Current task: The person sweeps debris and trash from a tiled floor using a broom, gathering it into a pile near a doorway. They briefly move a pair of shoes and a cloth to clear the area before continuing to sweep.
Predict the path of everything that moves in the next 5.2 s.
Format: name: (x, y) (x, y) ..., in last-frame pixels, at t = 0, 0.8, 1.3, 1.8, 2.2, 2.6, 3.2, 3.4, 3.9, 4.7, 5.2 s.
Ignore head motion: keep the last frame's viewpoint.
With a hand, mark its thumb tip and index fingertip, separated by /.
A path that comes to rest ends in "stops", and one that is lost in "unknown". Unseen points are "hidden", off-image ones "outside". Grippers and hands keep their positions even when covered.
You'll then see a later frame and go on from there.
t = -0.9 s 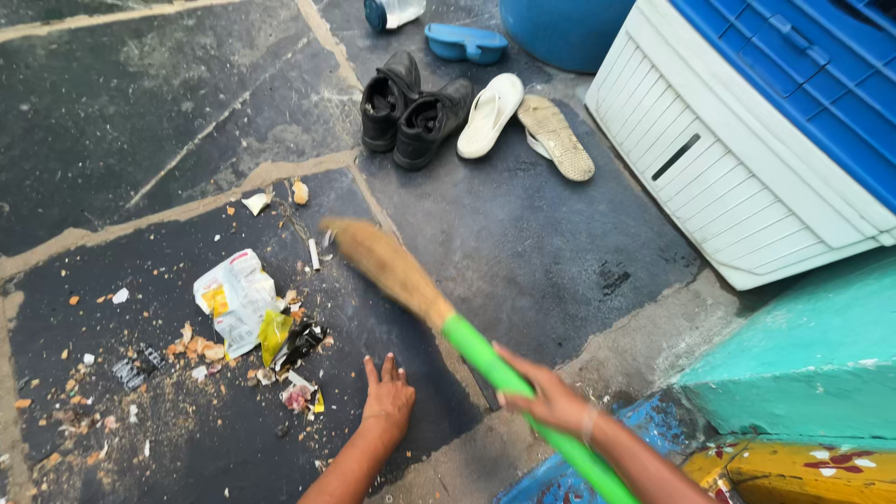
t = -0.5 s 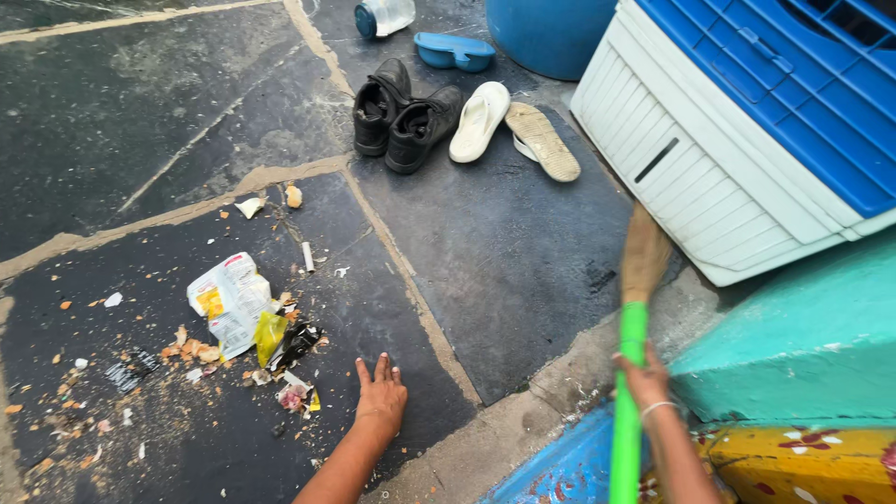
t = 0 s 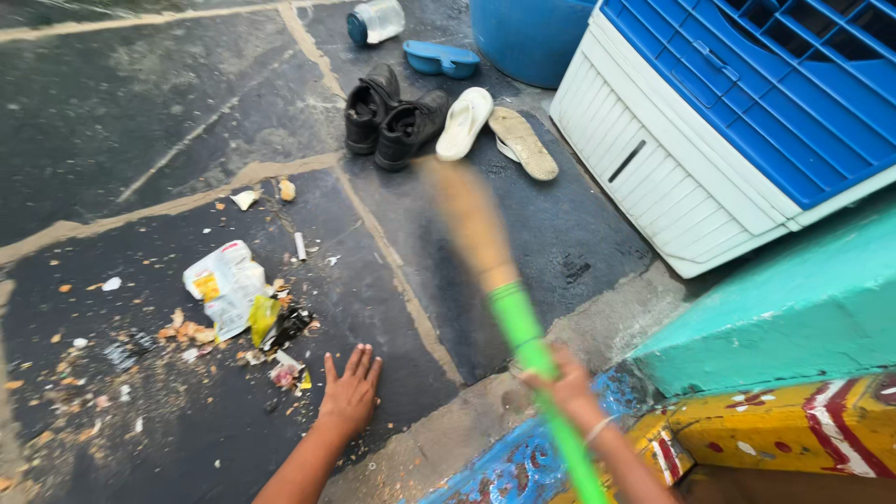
grass broom with green handle: (511, 305) (507, 296) (395, 330) (373, 353) (489, 340) (488, 308) (423, 363) (529, 300) (461, 351) (453, 254) (679, 227)
left hand: (372, 404)/(376, 358) (276, 479)/(262, 474) outside outside outside outside/(251, 503) outside/(253, 499) outside/(250, 502) outside (210, 500)/(200, 475) (280, 435)/(264, 420)
right hand: (524, 376)/(534, 350) (506, 363)/(517, 332) (424, 397)/(428, 360) (413, 410)/(417, 364) (488, 396)/(494, 374) (498, 376)/(507, 352) (468, 427)/(473, 380) (526, 371)/(542, 336) (468, 418)/(480, 376) (504, 293)/(507, 231) (681, 211)/(688, 211)

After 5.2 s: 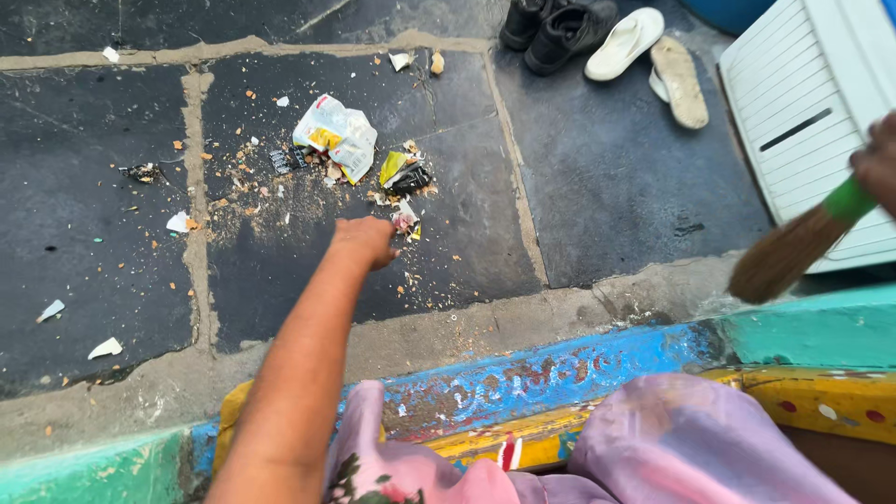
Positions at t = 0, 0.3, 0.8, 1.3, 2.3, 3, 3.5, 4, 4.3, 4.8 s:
grass broom with green handle: (844, 203) (713, 235) (538, 185) (554, 266) (470, 310) (343, 340) (267, 352) (213, 291) (204, 279) (248, 326)
mustard yellow cloth: (235, 413) (235, 413) (235, 413) (295, 503) outside outside stops
left hand: (393, 257)/(382, 242) (341, 278)/(334, 261) (362, 392)/(348, 368) (281, 468)/(281, 431) (344, 469)/(243, 451) (350, 463)/(239, 433) stops
right hand: (856, 187)/(865, 189) (729, 211)/(720, 209) (567, 177)/(547, 161) (581, 269)/(566, 240) (493, 332)/(497, 299) (357, 366)/(373, 339) (272, 361)/(299, 331) (233, 317)/(261, 280) (221, 304)/(246, 268) (264, 330)/(284, 297)

